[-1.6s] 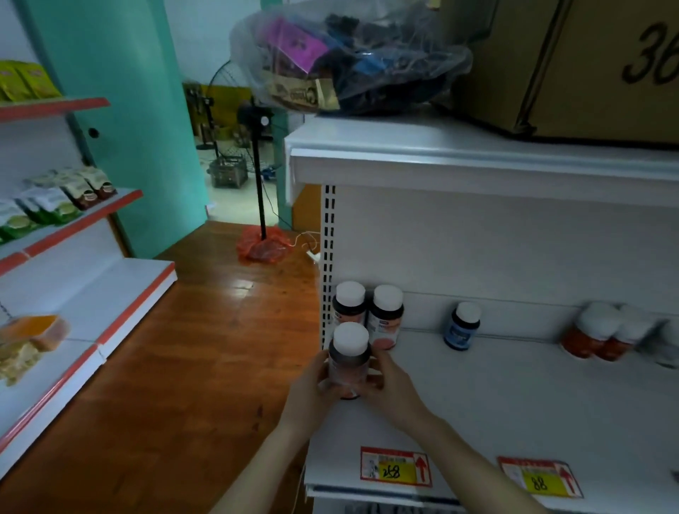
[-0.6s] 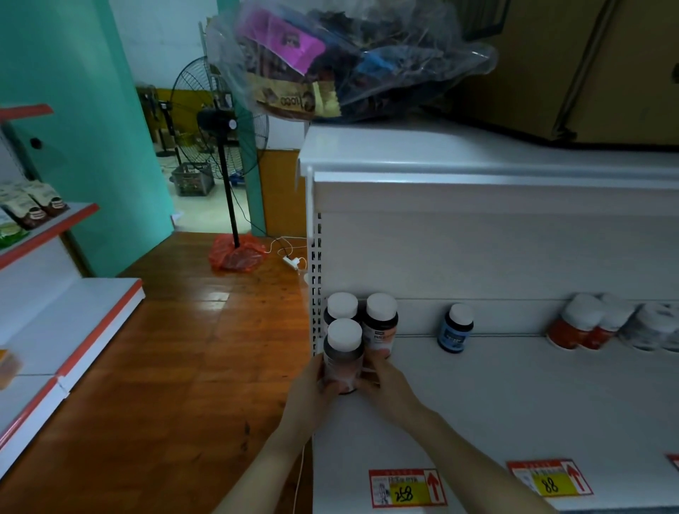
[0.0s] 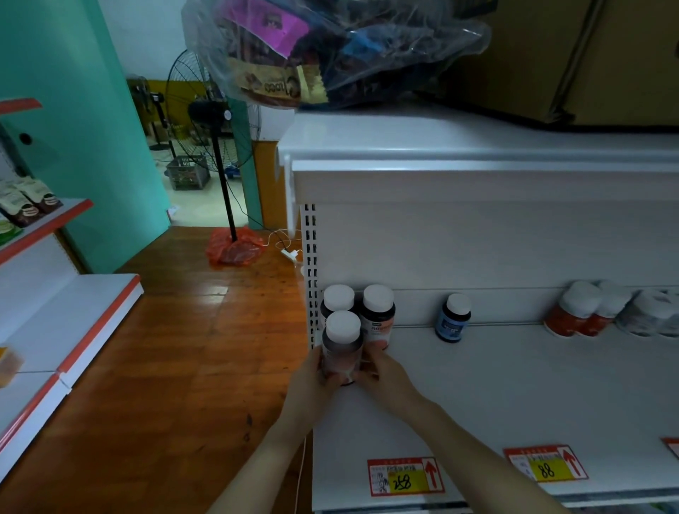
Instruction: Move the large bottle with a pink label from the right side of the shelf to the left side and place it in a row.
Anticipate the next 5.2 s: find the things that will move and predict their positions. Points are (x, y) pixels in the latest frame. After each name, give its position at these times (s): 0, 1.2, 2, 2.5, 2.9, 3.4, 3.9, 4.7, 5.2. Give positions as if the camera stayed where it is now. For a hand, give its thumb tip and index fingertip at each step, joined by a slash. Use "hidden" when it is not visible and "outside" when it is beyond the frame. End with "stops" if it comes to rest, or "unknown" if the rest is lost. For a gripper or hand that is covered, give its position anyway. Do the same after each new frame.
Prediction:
left hand: (344, 371)/(336, 345) outside outside outside outside outside outside outside outside
right hand: (352, 369)/(351, 349) outside outside outside outside outside outside outside outside

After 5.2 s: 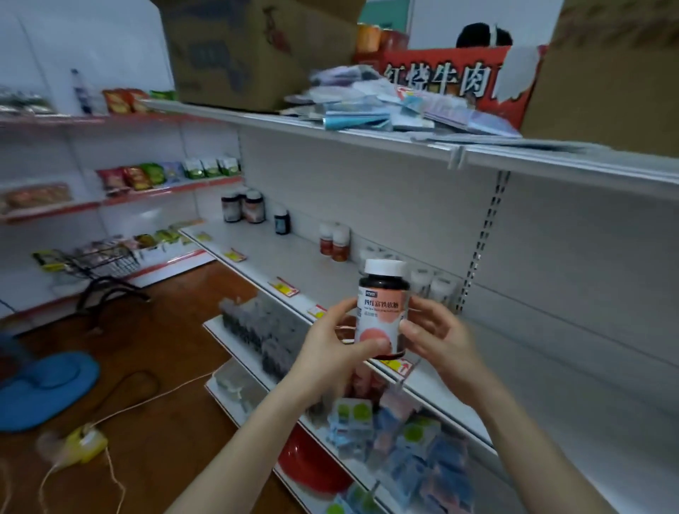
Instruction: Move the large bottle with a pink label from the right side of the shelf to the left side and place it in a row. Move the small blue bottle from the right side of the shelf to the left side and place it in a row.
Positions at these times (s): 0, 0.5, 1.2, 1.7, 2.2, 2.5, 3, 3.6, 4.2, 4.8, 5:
large dark bottle with pink label: (381, 309) (249, 242) (156, 200) (189, 188) (228, 199) (231, 212) (239, 210) stops
left hand: (386, 344)/(375, 300) (252, 256)/(241, 233) (154, 205)/(147, 193) (185, 192)/(185, 182) (221, 207)/(224, 191) (224, 218)/(228, 206) (226, 214)/(231, 209) (227, 215)/(230, 212) (245, 213)/(253, 212) (331, 284)/(344, 280) (396, 332)/(407, 327)
right hand: (398, 326)/(401, 301) (263, 248)/(262, 235) (166, 203)/(164, 196) (185, 190)/(191, 183) (219, 202)/(232, 195) (220, 213)/(237, 209) (229, 213)/(247, 210) (231, 213)/(248, 211) (256, 225)/(266, 225) (338, 311)/(357, 315) (397, 366)/(422, 374)

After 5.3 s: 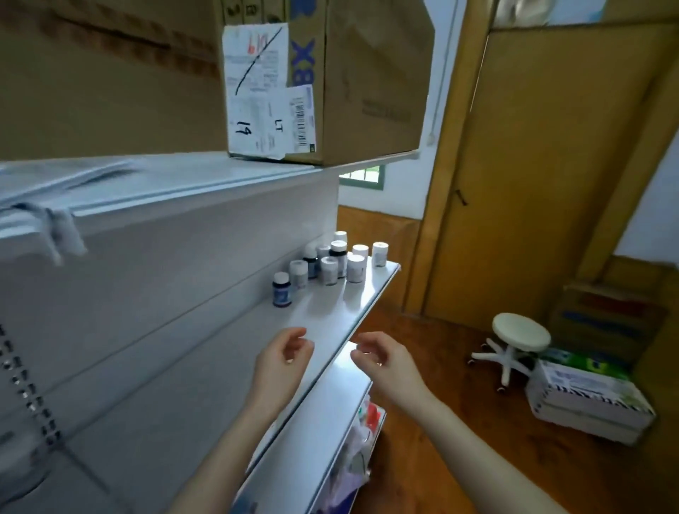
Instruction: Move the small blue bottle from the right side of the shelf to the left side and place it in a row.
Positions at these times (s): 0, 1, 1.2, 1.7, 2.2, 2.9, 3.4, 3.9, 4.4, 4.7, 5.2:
small blue bottle with white cap: (281, 289) (281, 289) (284, 287) (304, 253) (295, 298) hidden hidden hidden hidden hidden hidden
left hand: (310, 343)/(310, 331) (282, 288)/(265, 284) (285, 289)/(280, 282) (311, 263)/(297, 242) (314, 303)/(291, 285) unknown
right hand: (352, 351)/(354, 337) (294, 284)/(290, 278) (288, 286)/(285, 283) (305, 240)/(305, 241) (293, 278)/(291, 283) unknown

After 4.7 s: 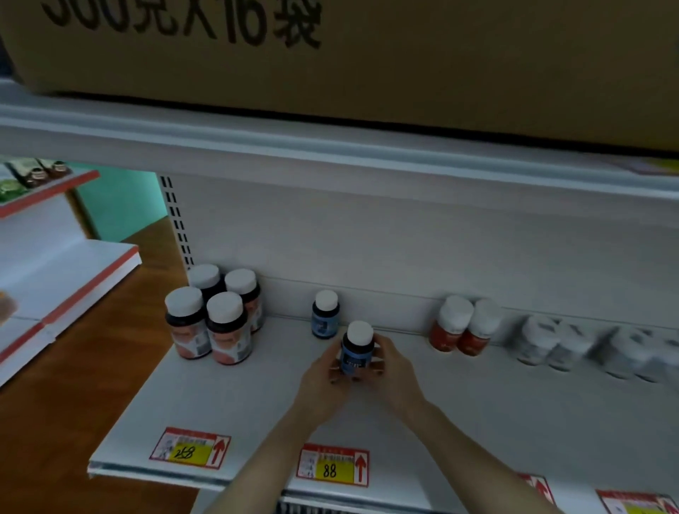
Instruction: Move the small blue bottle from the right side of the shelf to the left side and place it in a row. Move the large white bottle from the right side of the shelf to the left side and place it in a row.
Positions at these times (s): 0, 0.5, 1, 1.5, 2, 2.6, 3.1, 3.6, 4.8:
small blue bottle with white cap: (356, 350) (355, 323) (352, 317) stops
left hand: (346, 375)/(344, 338) (338, 354)/(347, 348) (339, 348)/(348, 343) (346, 350)/(350, 356) (570, 414)/(565, 395) outside outside outside outside
right hand: (358, 360)/(365, 337) (359, 335)/(361, 325) (353, 330)/(359, 314) (382, 340)/(388, 333) (649, 451)/(649, 437) outside outside outside outside

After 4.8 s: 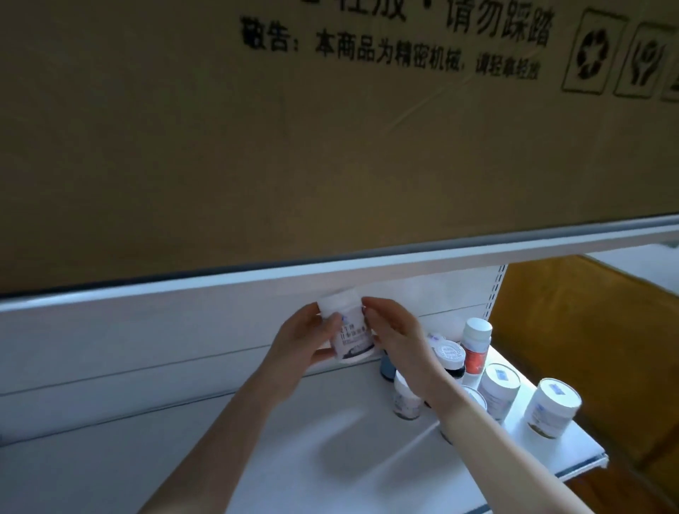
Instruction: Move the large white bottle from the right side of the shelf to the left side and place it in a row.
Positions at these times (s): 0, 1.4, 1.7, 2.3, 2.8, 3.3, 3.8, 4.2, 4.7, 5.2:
large white bottle: (347, 324) outside outside outside outside outside outside outside stops
left hand: (347, 318)/(346, 310) outside outside outside outside outside outside outside outside (428, 513)/(427, 478)
right hand: (367, 312)/(357, 303) outside outside outside outside outside outside outside outside outside

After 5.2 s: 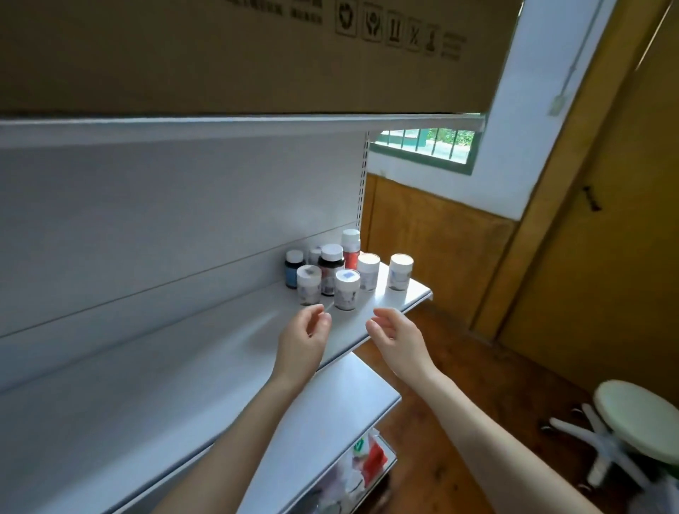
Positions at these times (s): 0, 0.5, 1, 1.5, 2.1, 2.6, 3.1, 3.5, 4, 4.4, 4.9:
large white bottle: (347, 289) (347, 289) (352, 265) (349, 236) (178, 331) outside outside outside outside outside outside
left hand: (326, 312)/(324, 302) (340, 291)/(329, 283) (342, 259)/(338, 253) (334, 226)/(332, 218) (153, 333)/(151, 322) outside outside outside outside outside outside
right hand: (367, 319)/(371, 308) (363, 286)/(365, 278) (362, 250)/(359, 251) (359, 210)/(355, 220) (188, 295)/(185, 312) outside outside outside outside outside outside

